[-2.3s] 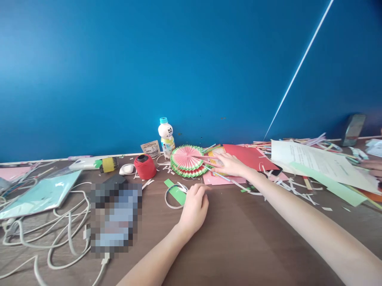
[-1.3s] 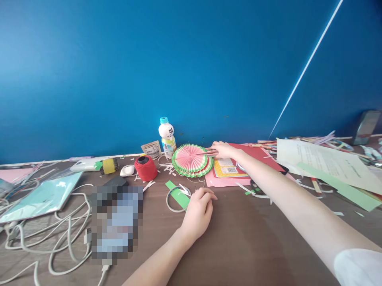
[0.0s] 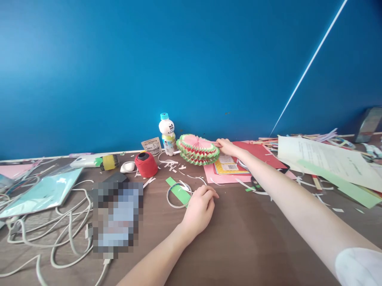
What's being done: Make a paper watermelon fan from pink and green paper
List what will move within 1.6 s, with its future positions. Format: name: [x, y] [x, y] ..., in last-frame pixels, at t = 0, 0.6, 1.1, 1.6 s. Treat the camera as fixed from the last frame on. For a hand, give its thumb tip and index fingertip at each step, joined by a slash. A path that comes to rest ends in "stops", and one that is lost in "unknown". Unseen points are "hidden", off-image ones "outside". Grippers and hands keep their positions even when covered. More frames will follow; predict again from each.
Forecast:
short green paper strip: [179, 191] [179, 191] [174, 194] [186, 203]
left hand: [210, 198]/[219, 201] [211, 198]/[212, 186] [205, 199]/[212, 185] [192, 173]/[180, 160]

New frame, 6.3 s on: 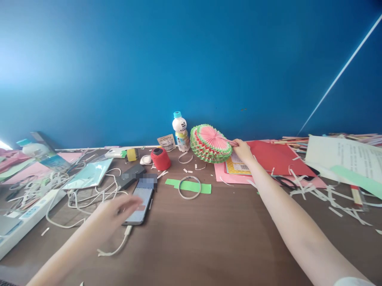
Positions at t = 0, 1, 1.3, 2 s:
left hand: [141, 204]/[142, 205] [163, 169]/[166, 168] [163, 169]/[167, 168] [174, 165]/[182, 158]

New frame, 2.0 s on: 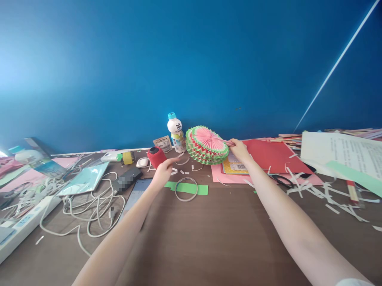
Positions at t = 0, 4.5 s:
short green paper strip: [187, 188] [179, 174]
thin white tape ring: [186, 189] [180, 172]
left hand: [169, 167]/[178, 160] [189, 185]/[186, 172]
right hand: [230, 148]/[225, 145] [322, 267]/[317, 271]

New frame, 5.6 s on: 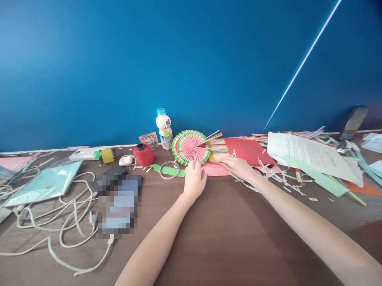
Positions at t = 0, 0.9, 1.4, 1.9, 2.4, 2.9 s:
left hand: [200, 171]/[204, 167] [205, 174]/[210, 172] [203, 174]/[210, 170] [209, 176]/[209, 172] [211, 169]/[212, 173] [211, 171]/[213, 176]
right hand: [221, 163]/[217, 164] [222, 164]/[218, 162] [223, 161]/[218, 162] [219, 173]/[219, 163] [222, 167]/[217, 162] [228, 159]/[218, 158]

